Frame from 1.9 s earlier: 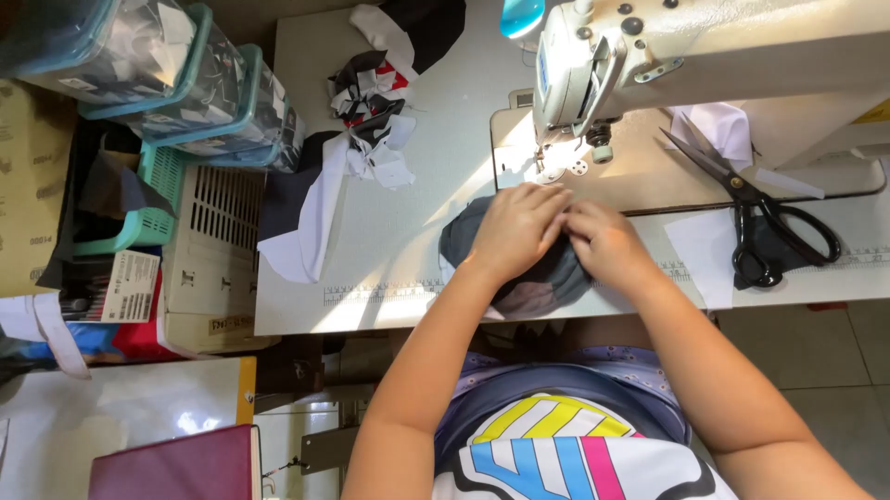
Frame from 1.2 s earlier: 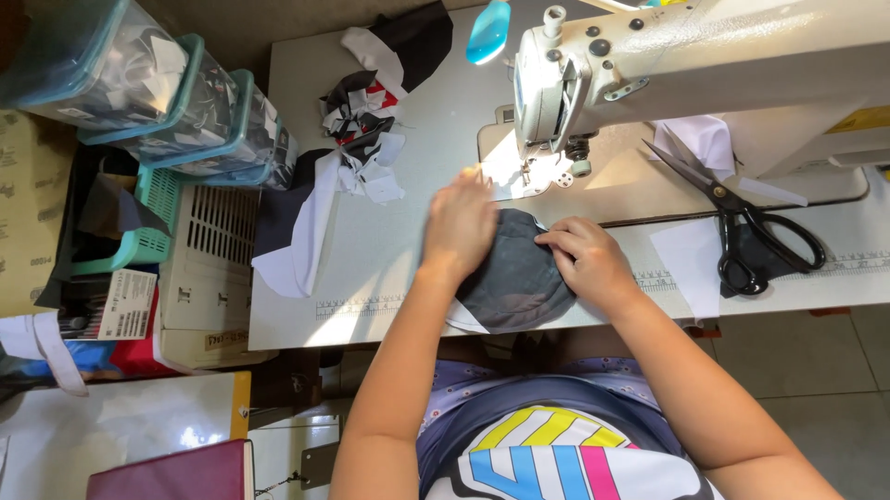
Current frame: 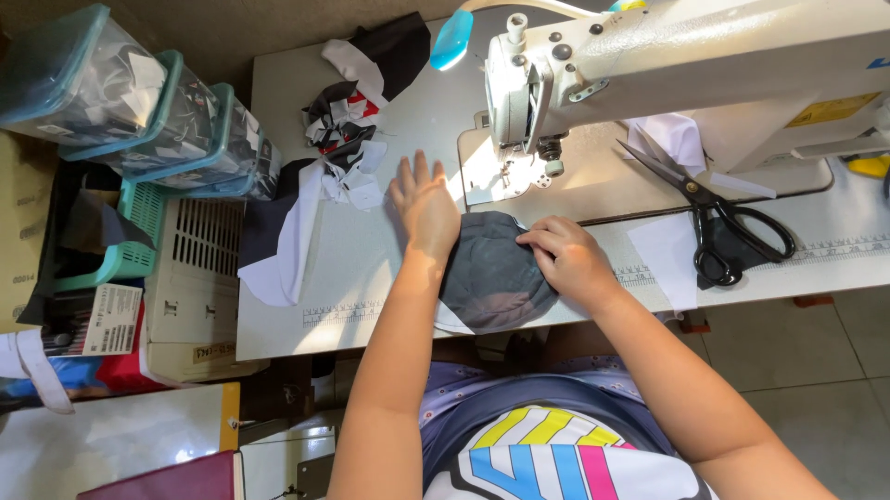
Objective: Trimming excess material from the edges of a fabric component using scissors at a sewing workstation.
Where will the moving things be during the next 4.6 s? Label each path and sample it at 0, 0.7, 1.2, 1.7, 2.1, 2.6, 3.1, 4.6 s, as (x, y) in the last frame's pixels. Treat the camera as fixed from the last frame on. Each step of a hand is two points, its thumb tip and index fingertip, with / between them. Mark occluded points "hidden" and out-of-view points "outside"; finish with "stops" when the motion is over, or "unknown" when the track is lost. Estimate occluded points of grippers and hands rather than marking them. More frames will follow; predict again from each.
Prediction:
round dark gray fabric piece: (494, 272) (493, 273) (488, 273) (491, 273) (490, 265) (490, 238) (485, 213) (488, 205)
left hand: (449, 188)/(450, 170) (495, 180)/(492, 174) (408, 156)/(407, 150) (456, 168)/(444, 147) (507, 254)/(500, 212) (507, 224)/(496, 190) (498, 199)/(487, 168) (519, 215)/(481, 153)
right hand: (535, 244)/(524, 243) (535, 245)/(524, 244) (535, 243)/(525, 242) (534, 243)/(521, 241) (536, 227)/(522, 223) (538, 196)/(525, 192) (529, 177)/(522, 171) (538, 169)/(542, 161)

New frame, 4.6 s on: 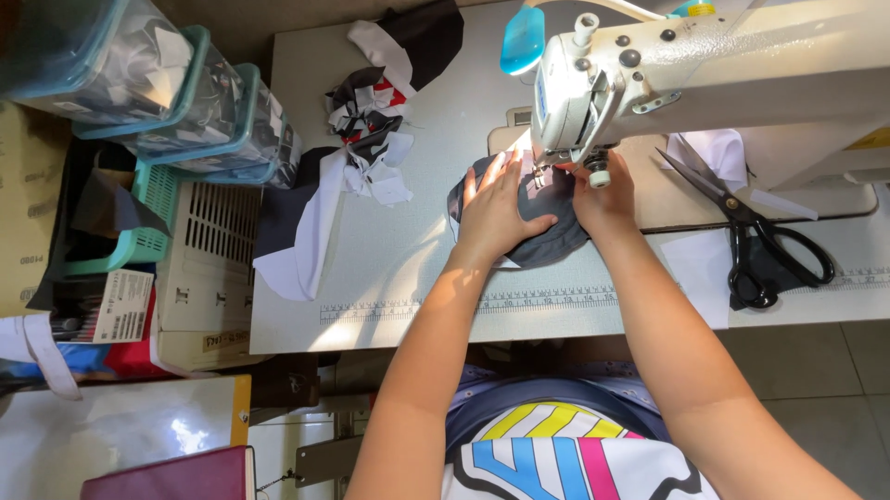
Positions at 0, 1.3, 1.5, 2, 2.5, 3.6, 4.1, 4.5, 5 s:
round dark gray fabric piece: (521, 210) (523, 211) (522, 212) (525, 209) (528, 216) (526, 210) (522, 207) (521, 200) (514, 183)
left hand: (557, 224)/(519, 155) (546, 214)/(522, 175) (543, 208)/(516, 169) (512, 243)/(481, 192) (497, 258)/(467, 208) (495, 253)/(481, 210) (495, 251)/(473, 202) (492, 247)/(468, 200) (492, 231)/(464, 187)
right hand: (575, 175)/(580, 167) (580, 180)/(574, 166) (584, 181)/(568, 176) (586, 178)/(596, 166) (635, 238)/(631, 219) (624, 233)/(617, 212) (579, 217)/(587, 187) (583, 212)/(588, 188) (584, 187)/(597, 180)

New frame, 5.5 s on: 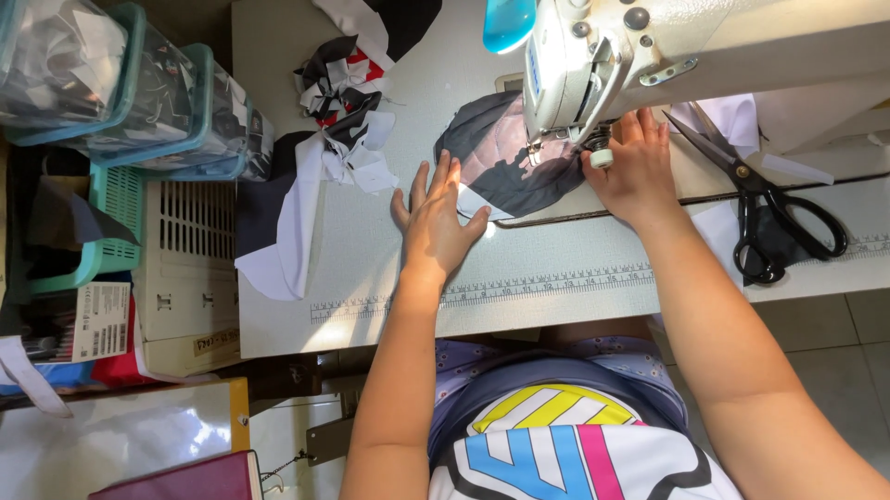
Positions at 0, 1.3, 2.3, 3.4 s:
round dark gray fabric piece: (509, 156) (509, 154) (502, 121) (498, 127)
left hand: (486, 213)/(454, 163) (487, 212)/(455, 162) (480, 196)/(494, 169) (470, 191)/(492, 168)
right hand: (587, 159)/(602, 156) (589, 155)/(599, 144) (619, 152)/(618, 150) (638, 152)/(620, 146)

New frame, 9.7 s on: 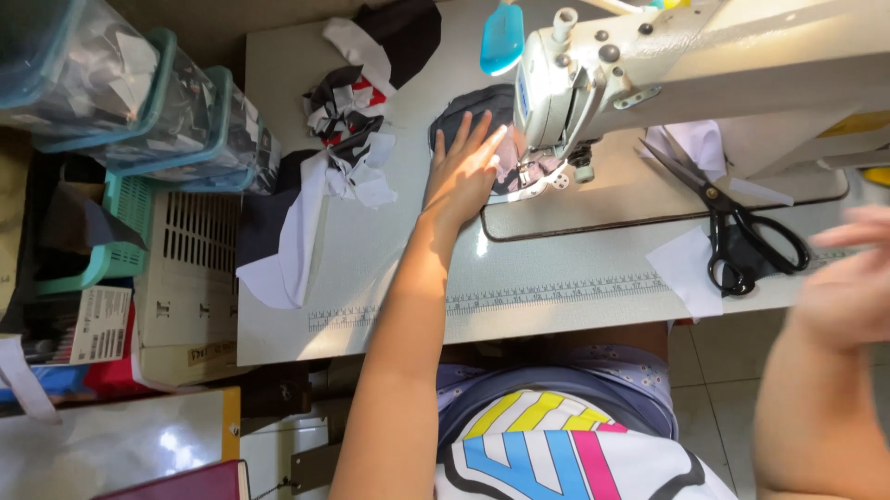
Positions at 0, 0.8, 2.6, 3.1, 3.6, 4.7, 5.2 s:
round dark gray fabric piece: (489, 143) (463, 177) (465, 175) (441, 181) (421, 202) stops
black-handled tailor's scissors: (719, 203) (719, 203) (719, 203) (719, 203) (719, 203) (784, 250) (541, 283)
left hand: (485, 167)/(503, 127) (502, 179)/(484, 161) (521, 187)/(506, 144) (498, 192)/(482, 146) (474, 210)/(459, 166) (476, 198)/(474, 187) (475, 202)/(470, 189)

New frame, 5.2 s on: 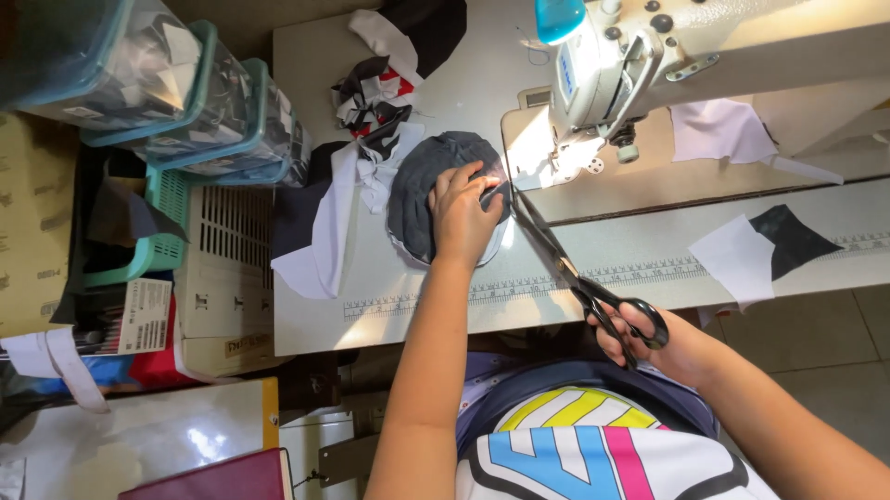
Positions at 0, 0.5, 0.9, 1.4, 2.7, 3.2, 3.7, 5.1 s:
round dark gray fabric piece: (449, 199) (451, 199) (452, 198) (452, 198) (449, 199) (449, 199) (451, 225) (455, 234)
black-handled tailor's scissors: (574, 276) (571, 263) (559, 262) (557, 267) (563, 268) (553, 267) (603, 296) (583, 339)
left hand: (500, 199)/(495, 186) (501, 202)/(497, 187) (491, 199)/(492, 176) (471, 201)/(474, 159) (495, 198)/(484, 202) (496, 198)/(484, 203) (486, 222)/(489, 229) (467, 257)/(469, 255)
right hand: (618, 305)/(598, 324) (600, 290)/(594, 317) (591, 296)/(587, 320) (577, 312)/(574, 315) (592, 286)/(588, 314) (581, 284)/(567, 314) (636, 331)/(617, 346) (639, 367)/(614, 384)

